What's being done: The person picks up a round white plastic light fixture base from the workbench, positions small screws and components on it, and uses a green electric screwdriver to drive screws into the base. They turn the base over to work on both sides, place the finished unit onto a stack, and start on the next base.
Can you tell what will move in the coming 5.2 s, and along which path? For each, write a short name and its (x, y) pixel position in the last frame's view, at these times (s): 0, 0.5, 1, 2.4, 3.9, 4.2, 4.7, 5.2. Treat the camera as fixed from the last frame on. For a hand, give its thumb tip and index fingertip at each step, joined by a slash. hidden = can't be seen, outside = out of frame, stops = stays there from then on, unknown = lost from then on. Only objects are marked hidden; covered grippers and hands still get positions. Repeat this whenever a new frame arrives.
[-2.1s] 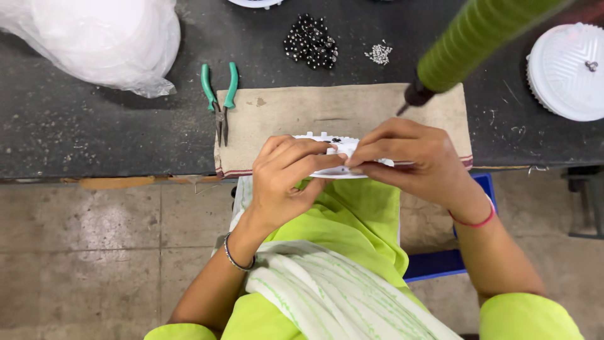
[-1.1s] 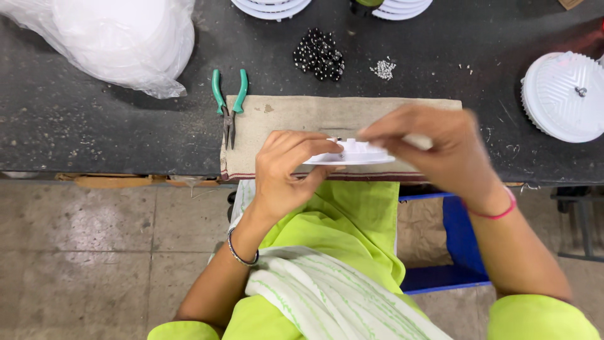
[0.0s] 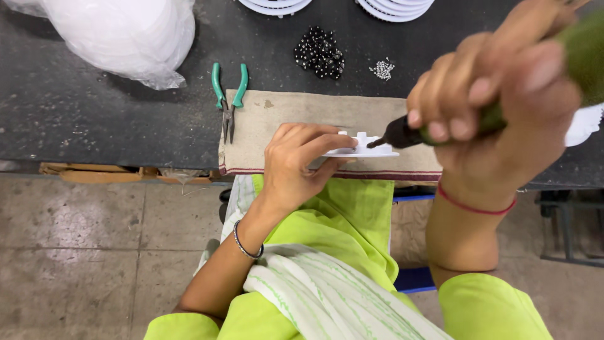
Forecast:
round white light fixture with diffuser: (353, 147) (351, 147) (350, 146) (335, 175) (430, 131) (488, 72) (502, 40) (451, 145)
green electric screwdriver: (510, 99) (522, 89) (528, 84) (444, 49) outside stops
left hand: (337, 160)/(349, 141) (339, 159)/(351, 140) (341, 158)/(349, 133) (303, 175)/(298, 147) (367, 156)/(357, 120) (339, 164)/(342, 140) (312, 163)/(317, 149) (316, 145)/(319, 135)
right hand: (545, 70)/(490, 111) (485, 78)/(458, 109) (471, 82)/(456, 117) (420, 10)/(422, 16) (446, 157)/(437, 144) (488, 93)/(481, 87) (497, 56)/(492, 53) (493, 139)/(472, 139)

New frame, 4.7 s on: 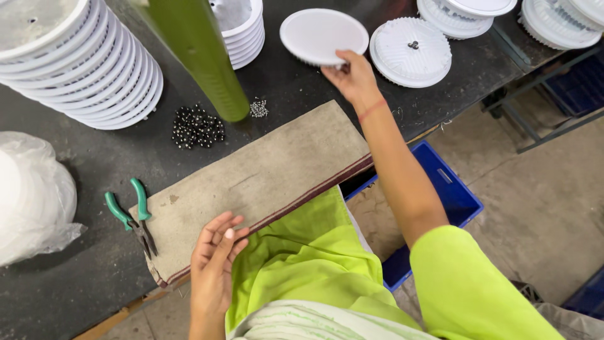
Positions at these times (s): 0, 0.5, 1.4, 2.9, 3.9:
round white light fixture with diffuser: (324, 37) (344, 139) (313, 137) (313, 137) (439, 68)
round white ribbed light fixture: (411, 51) (411, 51) (399, 41) (377, 5) (377, 12)
left hand: (228, 233)/(230, 215) (227, 212)/(228, 200) (226, 204)/(222, 195) (228, 203)/(227, 195) (228, 208)/(227, 200)
right hand: (337, 45)/(335, 43) (380, 109)/(367, 117) (396, 79)/(436, 64) (383, 39)/(395, 25) (482, 72)/(482, 81)

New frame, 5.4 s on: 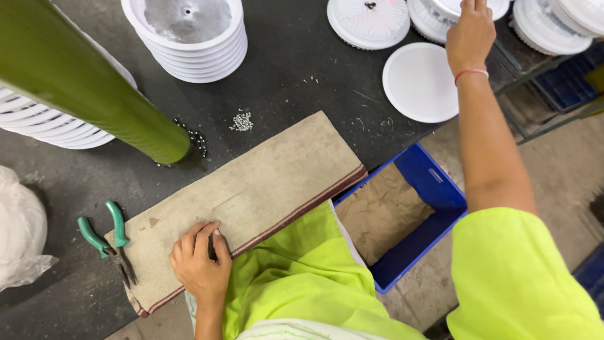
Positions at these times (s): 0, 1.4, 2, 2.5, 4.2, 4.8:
round white ribbed light fixture: (469, 7) (443, 80) (423, 84) stops
left hand: (216, 233)/(215, 224) (212, 236)/(212, 228) (213, 238)/(213, 229) (188, 264)/(174, 255) outside (162, 263)/(168, 245)
right hand: (460, 20)/(461, 4) (478, 90)/(477, 90) (486, 103)/(483, 114) outside/(387, 321) (273, 266)/(261, 273) (257, 209)/(253, 190)

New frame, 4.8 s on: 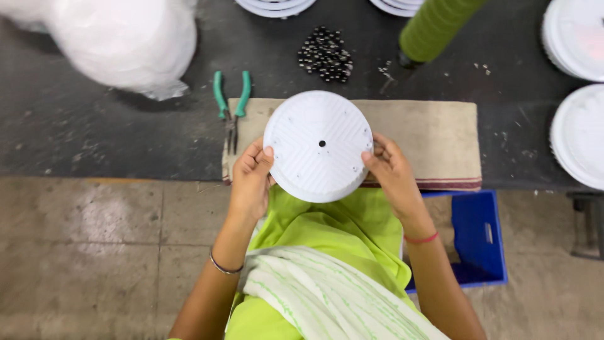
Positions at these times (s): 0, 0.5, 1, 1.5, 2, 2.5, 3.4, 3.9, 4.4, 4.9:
green electric screwdriver: (436, 28) (436, 28) (436, 63) (462, 82) (456, 76) (453, 76) (410, 78) (508, 71) (519, 98) (435, 77)
round white light fixture base: (318, 145) (346, 141) (347, 141) (343, 140) (342, 136) (341, 140) (350, 132) (347, 142) stops
left hand: (268, 149)/(276, 137) (317, 150)/(293, 108) (349, 188)/(313, 118) (335, 193)/(308, 117) (334, 191)/(303, 113) (334, 193)/(303, 116) (343, 178)/(314, 107) (330, 183)/(304, 120) (325, 106)/(319, 83) (261, 119)/(255, 102)
right hand: (369, 155)/(368, 136) (420, 126)/(451, 96) (461, 1)/outside (387, 86)/(395, 97) (382, 83)/(390, 95) (374, 81)/(381, 91) (374, 64)/(381, 78) (444, 72)/(454, 84) (445, 92)/(455, 92) (362, 87)/(375, 95)

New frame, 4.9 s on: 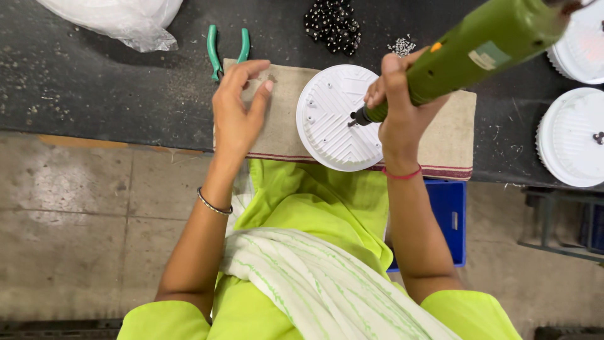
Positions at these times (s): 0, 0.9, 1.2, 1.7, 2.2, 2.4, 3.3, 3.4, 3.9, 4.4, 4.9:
green electric screwdriver: (462, 57) (478, 62) (487, 63) (474, 58) (521, 80) (545, 107) (553, 123) (553, 127) (538, 98) (486, 70) (481, 72)
small black cable clamp: hidden hidden hidden hidden hidden (314, 33) (359, 123) stops
left hand: (269, 84)/(265, 64) (307, 121)/(305, 101) (298, 132)/(299, 118) (316, 118)/(311, 90) (304, 47)/(311, 38) (310, 36)/(315, 29) (354, 126)/(359, 121) (354, 128)/(359, 122) (342, 149)/(360, 126) (343, 146)/(357, 124) (344, 143)/(354, 122)
right hand: (390, 59)/(402, 69) (403, 59)/(408, 70) (414, 63)/(417, 78) (402, 56)/(408, 70) (457, 69)/(467, 75) (512, 81)/(510, 100) (519, 97)/(509, 118) (520, 99)/(509, 121) (494, 84)/(495, 90) (417, 68)/(423, 80) (410, 67)/(417, 79)

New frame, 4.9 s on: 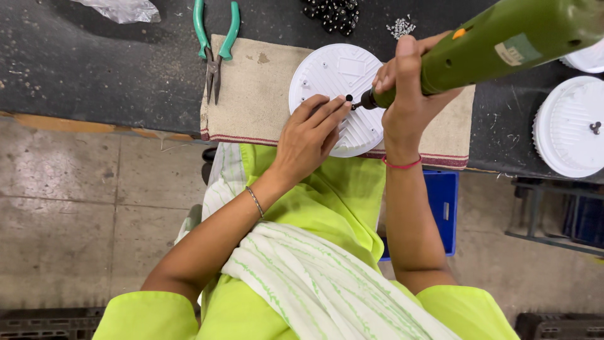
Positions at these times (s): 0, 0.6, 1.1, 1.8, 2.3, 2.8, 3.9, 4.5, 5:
green electric screwdriver: (481, 49) (492, 52) (489, 44) (469, 29) (488, 31) outside stops
round white light fixture base: (343, 99) (343, 100) (343, 99) (344, 99) (343, 102) (327, 115) (361, 101) (365, 99) (365, 99)
small black cable clamp: (350, 107) (349, 107) (349, 107) (349, 107) (349, 107) (330, 117) hidden hidden hidden
white diffuser disc: hidden hidden hidden hidden hidden hidden hidden outside (280, 71)
left hand: (336, 126)/(346, 103) (338, 125)/(335, 88) (340, 122)/(319, 74) (361, 139)/(315, 68) (325, 153)/(317, 147) (301, 153)/(298, 150) (303, 127)/(324, 120) outside (252, 144)/(259, 137)
right hand: (407, 41)/(414, 55) (412, 41)/(417, 56) (408, 38)/(413, 52) (396, 31)/(403, 46) (456, 46)/(431, 44) (422, 75)/(399, 83) (415, 91)/(415, 82) (439, 87)/(434, 87) (368, 114)/(361, 102)

